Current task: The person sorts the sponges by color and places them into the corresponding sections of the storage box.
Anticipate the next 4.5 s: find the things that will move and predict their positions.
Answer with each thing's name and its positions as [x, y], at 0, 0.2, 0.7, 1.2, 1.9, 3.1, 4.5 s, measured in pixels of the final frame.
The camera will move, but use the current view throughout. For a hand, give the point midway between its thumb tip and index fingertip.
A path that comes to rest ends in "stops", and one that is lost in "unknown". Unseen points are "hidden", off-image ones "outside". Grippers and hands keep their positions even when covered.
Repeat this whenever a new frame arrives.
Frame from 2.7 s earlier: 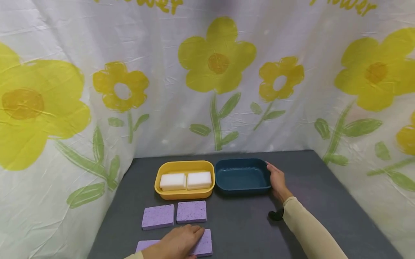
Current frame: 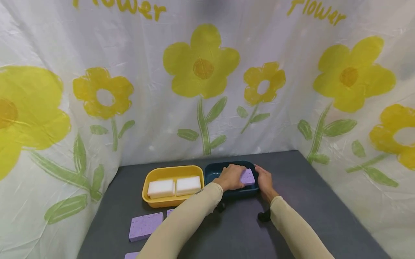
purple sponge: [171, 213] [171, 213] [171, 213] [171, 213] [171, 213] hidden [184, 217]
left hand: [241, 177] [241, 179] [243, 180] [244, 178] [243, 179] [201, 211] [175, 219]

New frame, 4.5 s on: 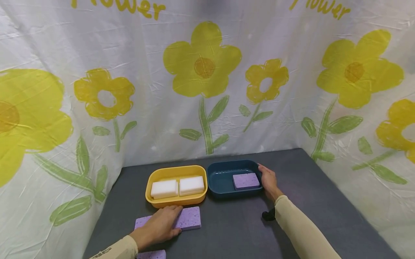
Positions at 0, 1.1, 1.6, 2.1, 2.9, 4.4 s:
purple sponge: [187, 218] [212, 202] [219, 186] [230, 177] [244, 176] [250, 178]
left hand: [179, 219] [204, 201] [210, 186] [221, 177] [234, 178] [242, 179]

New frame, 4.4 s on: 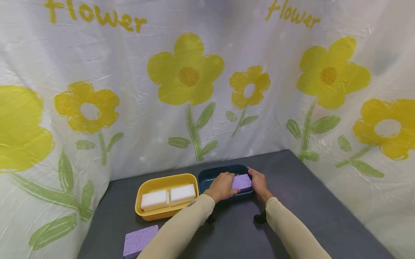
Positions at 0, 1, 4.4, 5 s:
purple sponge: hidden hidden outside [177, 218]
left hand: [233, 183] [226, 194] outside [178, 219]

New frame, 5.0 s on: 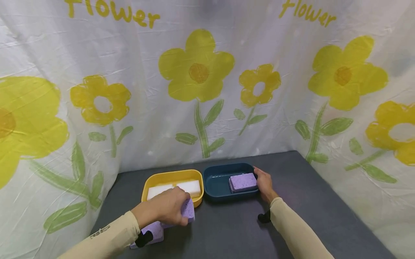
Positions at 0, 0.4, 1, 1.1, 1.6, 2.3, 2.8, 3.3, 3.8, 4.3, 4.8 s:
purple sponge: [183, 212] [195, 192] [214, 182] [217, 181] [226, 180] [226, 185] [226, 186] [220, 186] stops
left hand: [184, 214] [195, 195] [214, 184] [216, 183] [225, 183] [222, 188] [224, 186] [222, 181] [212, 184] [201, 191] [184, 200]

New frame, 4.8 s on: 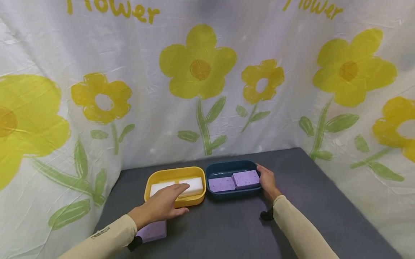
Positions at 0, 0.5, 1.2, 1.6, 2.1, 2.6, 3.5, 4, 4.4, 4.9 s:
purple sponge: [152, 231] [152, 231] [154, 226] [153, 227] [154, 228] [169, 227] [210, 184] [221, 179] [227, 179] [227, 181]
left hand: [186, 198] [170, 209] [159, 225] [158, 226] [158, 226] [172, 223] [209, 184] [221, 179] [225, 180] [226, 181]

